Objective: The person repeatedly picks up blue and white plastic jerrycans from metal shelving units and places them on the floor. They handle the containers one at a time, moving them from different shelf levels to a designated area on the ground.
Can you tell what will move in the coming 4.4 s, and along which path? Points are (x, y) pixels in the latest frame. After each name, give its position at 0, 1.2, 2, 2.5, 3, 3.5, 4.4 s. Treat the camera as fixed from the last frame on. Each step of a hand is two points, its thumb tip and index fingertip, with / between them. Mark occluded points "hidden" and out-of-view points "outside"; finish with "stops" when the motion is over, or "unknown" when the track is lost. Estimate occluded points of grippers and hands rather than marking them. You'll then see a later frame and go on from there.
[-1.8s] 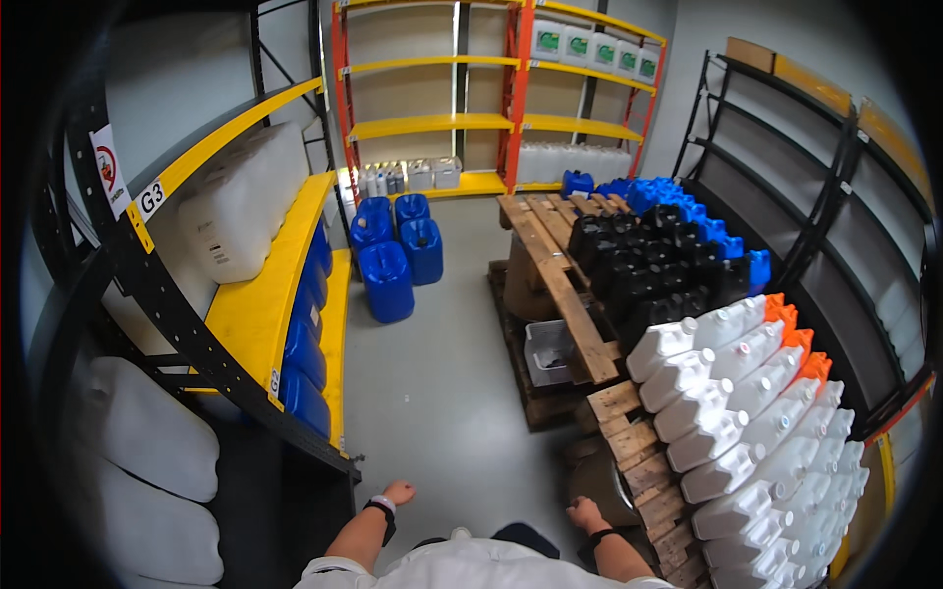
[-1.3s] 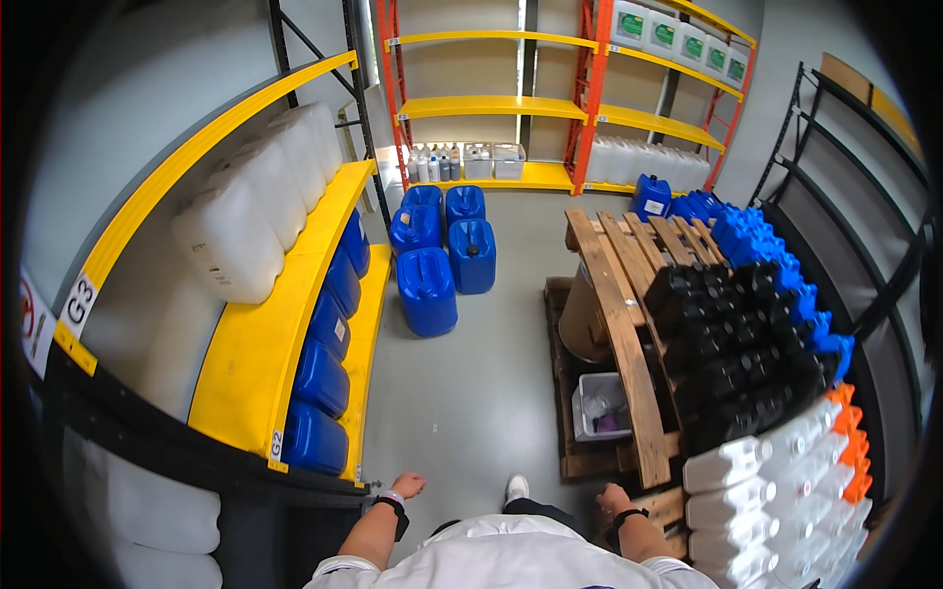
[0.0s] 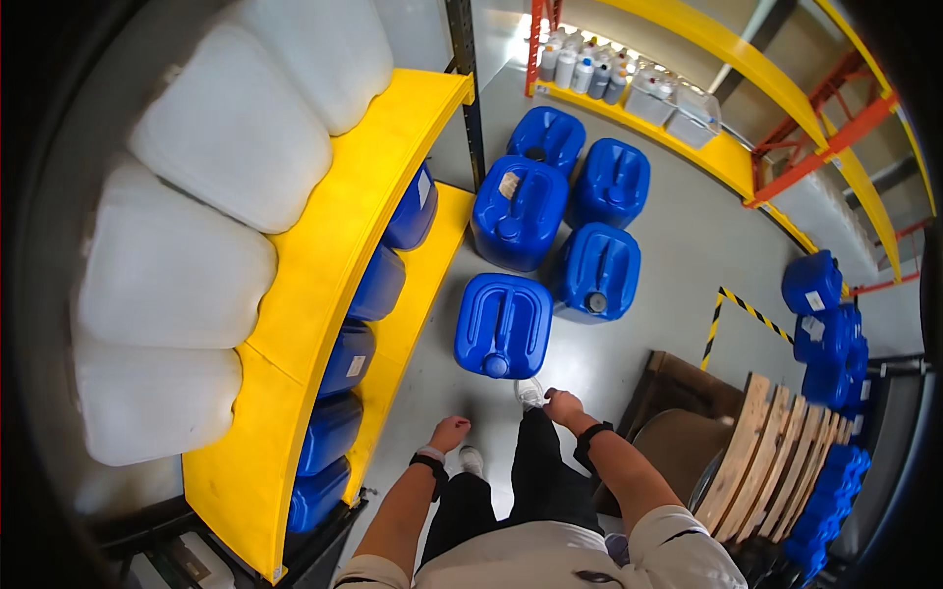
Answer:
left hand: (467, 426)/(467, 422) (400, 513)/(398, 508) (119, 441)/(89, 429) (117, 388)/(84, 380) (119, 397)/(84, 389) (118, 398)/(84, 389) (119, 381)/(84, 377)
right hand: (549, 409)/(550, 401) (493, 435)/(490, 424) (252, 373)/(232, 335) (129, 273)/(95, 234) (126, 286)/(94, 244) (121, 268)/(100, 216) (93, 250)/(83, 228)

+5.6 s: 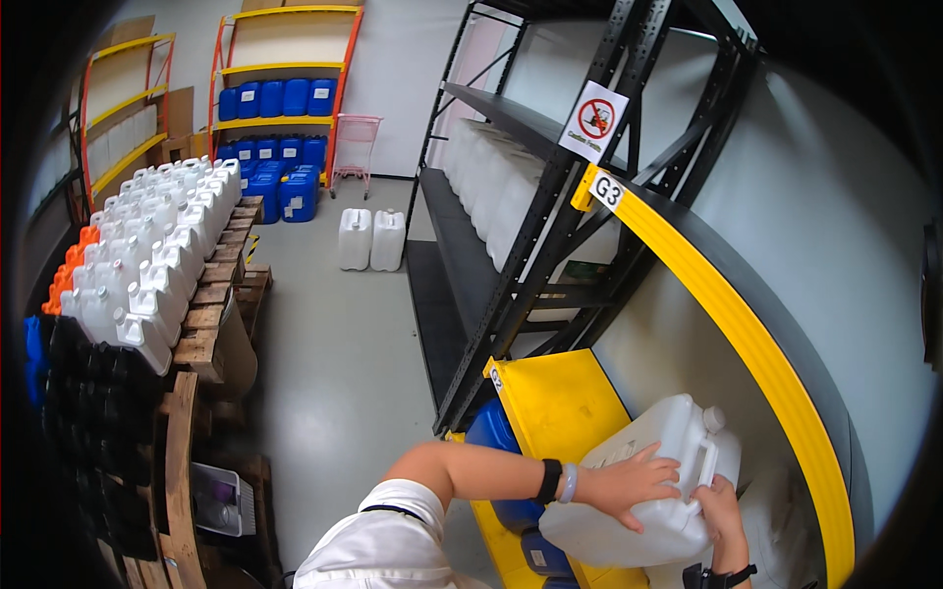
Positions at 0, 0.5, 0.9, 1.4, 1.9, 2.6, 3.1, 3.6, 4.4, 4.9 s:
white plastic jerrycan with black print: (641, 486) (576, 462) (431, 374) (333, 316) (347, 272) (371, 231) (358, 212) (352, 209) (380, 238) (388, 264)
left hand: (636, 527)/(676, 495) (537, 545)/(572, 513) (395, 460)/(414, 426) (316, 377)/(316, 347) (342, 306)/(342, 283) (345, 242)/(353, 229) (337, 219)/(344, 208) (341, 210)/(346, 203) (357, 230)/(364, 228) (322, 240)/(322, 242)
right hand: (698, 491)/(696, 483) (607, 503)/(619, 475) (448, 415)/(463, 386) (336, 335)/(345, 318) (354, 280)/(359, 270) (366, 231)/(375, 227) (354, 211)/(362, 209) (351, 208)/(355, 209) (374, 239)/(379, 243) (385, 263)/(391, 266)

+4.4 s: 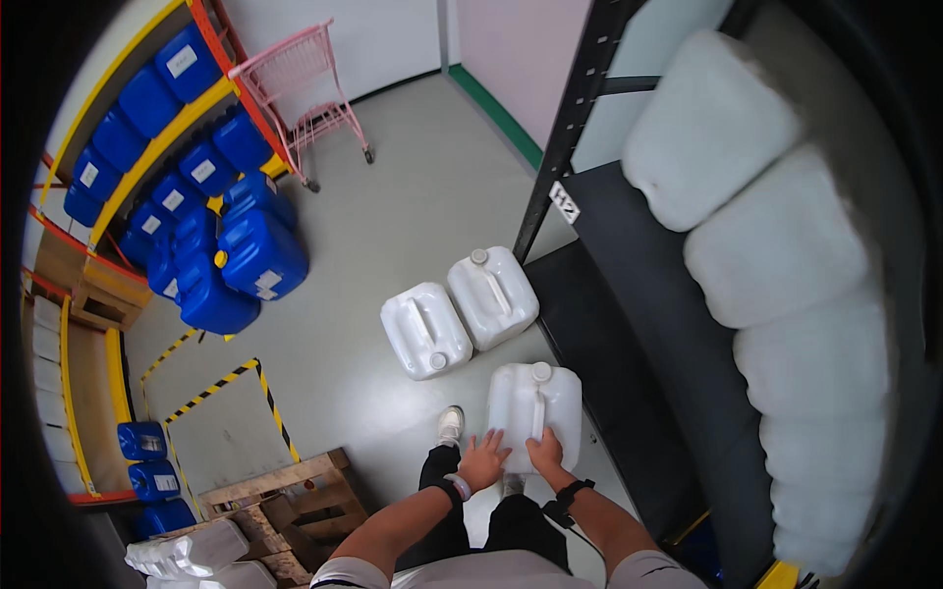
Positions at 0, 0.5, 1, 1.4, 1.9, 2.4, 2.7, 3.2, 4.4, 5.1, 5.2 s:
white plastic jerrycan with black print: (535, 415) (532, 381) (532, 376) stops
left hand: (501, 471)/(509, 449) (414, 460)/(411, 452) (427, 452)/(424, 445) (409, 441)/(409, 433) (408, 432)/(407, 421) (475, 511)/(478, 499) (496, 526)/(500, 515) (572, 579)/(573, 571) outside unknown
right hand: (531, 440)/(541, 435) (540, 408)/(548, 398) (538, 398)/(545, 383) (524, 436)/(524, 428) (539, 531)/(540, 524) outside outside outside outside outside outside

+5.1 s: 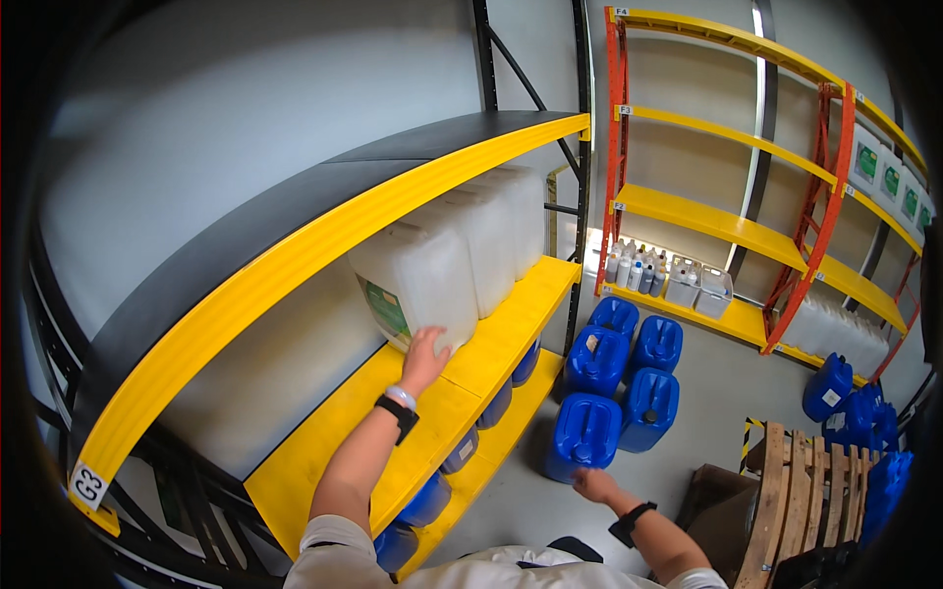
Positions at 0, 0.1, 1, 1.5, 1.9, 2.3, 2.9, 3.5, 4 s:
white plastic jerrycan with green label: (417, 287) (416, 290) (425, 291) (428, 296) (413, 341) (412, 483) outside hidden hidden
left hand: (448, 349)/(443, 330) (436, 318)/(430, 295) (410, 291)/(394, 256) (405, 273)/(400, 250) (380, 319)/(383, 311) (386, 496)/(380, 487) outside unknown
right hand: (577, 486)/(575, 478) (559, 448)/(555, 440) (399, 244)/(398, 240) (418, 260)/(410, 253) (439, 304)/(417, 294) (445, 445)/(406, 448) outside unknown

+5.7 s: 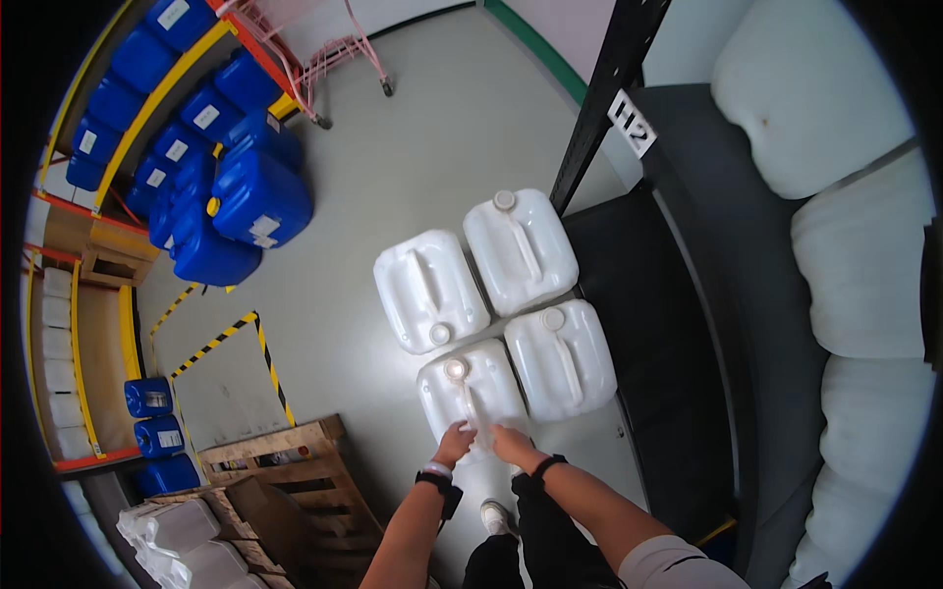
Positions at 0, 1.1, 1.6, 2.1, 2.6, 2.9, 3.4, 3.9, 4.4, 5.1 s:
left hand: (474, 428)/(466, 423) (453, 500)/(450, 489) outside/(591, 585) outside outside outside outside unknown
right hand: (496, 439)/(492, 430) outside outside outside outside outside outside unknown

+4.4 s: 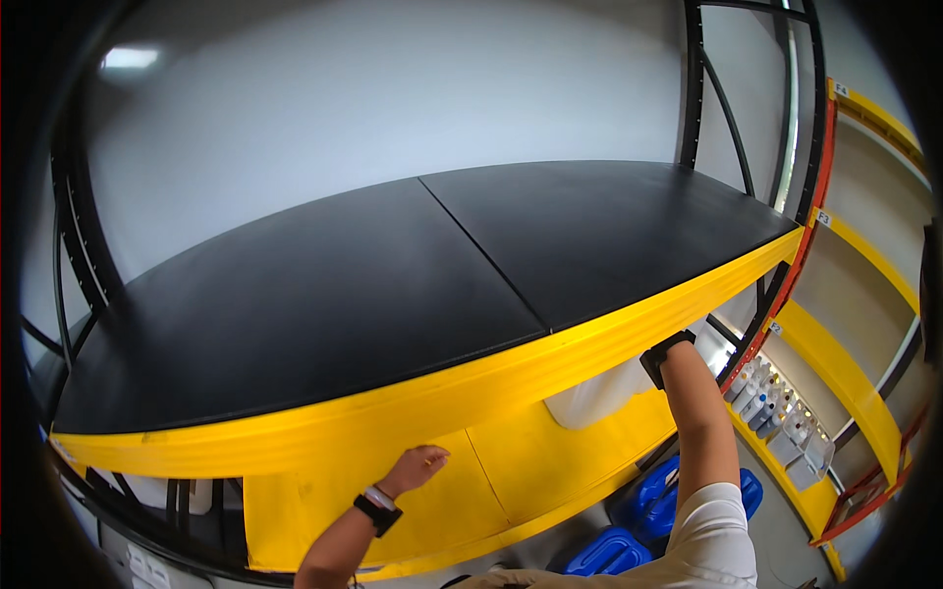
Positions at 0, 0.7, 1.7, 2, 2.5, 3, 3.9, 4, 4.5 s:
plain white plastic jerrycan: (597, 395) (530, 456) hidden hidden hidden outside outside stops
left hand: (446, 460)/(448, 454) (508, 444)/(523, 415) unknown
right hand: (615, 296)/(620, 281) (581, 443)/(578, 422) unknown

